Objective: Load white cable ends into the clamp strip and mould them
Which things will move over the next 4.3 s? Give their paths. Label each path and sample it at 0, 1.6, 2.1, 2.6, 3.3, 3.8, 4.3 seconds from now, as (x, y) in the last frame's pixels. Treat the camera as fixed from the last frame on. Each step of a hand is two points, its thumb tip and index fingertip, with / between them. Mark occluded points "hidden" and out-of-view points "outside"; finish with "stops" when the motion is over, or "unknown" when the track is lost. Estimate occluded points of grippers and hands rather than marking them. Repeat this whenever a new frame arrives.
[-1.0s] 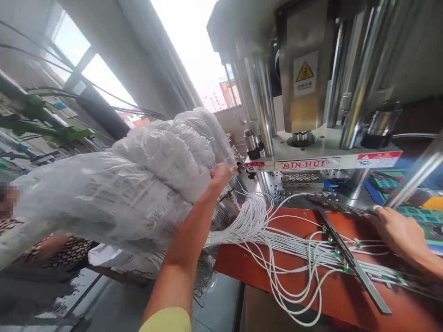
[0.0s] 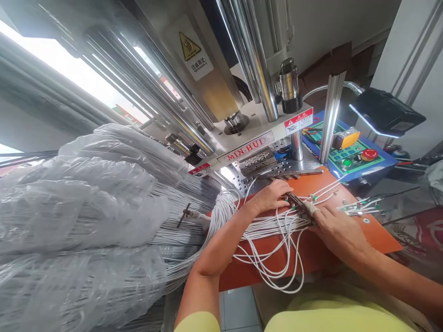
dark metal clamp strip: (302, 207) hidden hidden (254, 165) (257, 161) (261, 156) (266, 154)
bunch of white cables with green ends: (287, 226) (267, 184) (270, 183) (269, 186) (268, 186) (269, 184) (271, 184)
left hand: (290, 204)/(296, 193) (247, 163)/(242, 159) (241, 164)/(242, 160) (243, 174)/(245, 167) (251, 172)/(254, 165) (258, 170)/(256, 161) (262, 169)/(260, 160)
right hand: (313, 222)/(307, 204) (268, 155)/(266, 158) (263, 156)/(259, 159) (254, 165)/(252, 161) (261, 161)/(253, 162) (264, 156)/(259, 155) (268, 155)/(263, 152)

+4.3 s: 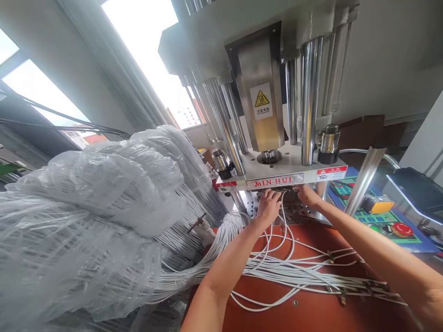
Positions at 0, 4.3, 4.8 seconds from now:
bunch of white cables with green ends: (282, 221) (273, 225) (273, 225)
left hand: (282, 203)/(282, 194) (299, 277)/(306, 264) (301, 269)/(300, 271)

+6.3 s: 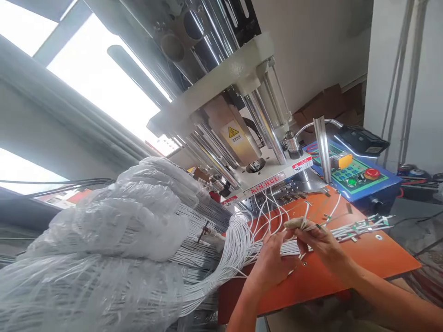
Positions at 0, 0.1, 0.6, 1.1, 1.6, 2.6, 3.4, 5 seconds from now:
bunch of white cables with green ends: (305, 232) (307, 234) (295, 213) (308, 199) (312, 218) (311, 238) (311, 237) (301, 241)
left hand: (298, 254)/(294, 233) (294, 253)/(290, 230) (245, 262)/(240, 242) (227, 272)/(233, 248) (235, 271)/(235, 244) (310, 238)/(312, 223) (313, 219)/(322, 221) (310, 225)/(312, 228)
right hand: (296, 229)/(286, 226) (301, 231)/(292, 226) (291, 210)/(303, 228) (303, 195)/(318, 210) (307, 213)/(299, 220) (308, 240)/(309, 257) (330, 233)/(326, 223) (313, 187)/(306, 190)

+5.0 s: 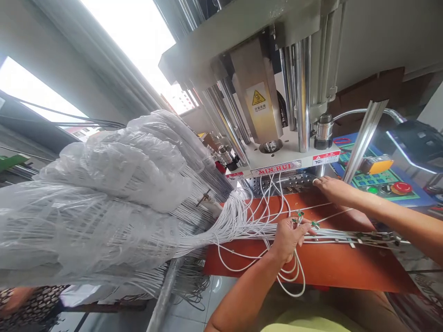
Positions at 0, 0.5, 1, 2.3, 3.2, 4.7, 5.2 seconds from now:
dark metal clamp strip: (305, 185) (317, 206) (320, 210) stops
bunch of white cables with green ends: (296, 235) (303, 237) (310, 240) (296, 231) (302, 232) (300, 228) (301, 228)
left hand: (312, 224)/(312, 226) (323, 231)/(325, 232) (322, 236)/(329, 235) (307, 208)/(311, 213) (319, 222)/(316, 230) (292, 207)/(286, 198) (293, 210)/(296, 207)
right hand: (325, 185)/(316, 187) (331, 227)/(319, 215) (334, 228)/(321, 219) (322, 231)/(316, 215) (325, 229)/(317, 215) stops

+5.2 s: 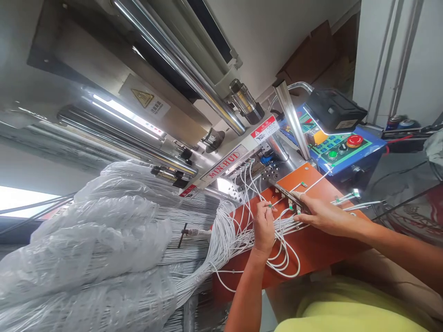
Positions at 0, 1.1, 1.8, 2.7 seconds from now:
left hand: (268, 209)/(270, 205) (281, 205)/(285, 203) (282, 201)/(284, 200) (276, 199)/(280, 198)

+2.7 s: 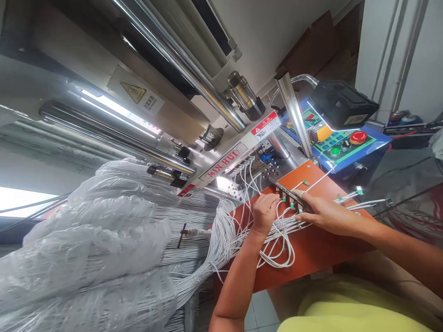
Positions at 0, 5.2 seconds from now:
dark metal clamp strip: (241, 167) (264, 172)
dark metal clamp strip: (294, 198) (311, 206)
right hand: (296, 215)/(290, 196) (280, 165)/(284, 167)

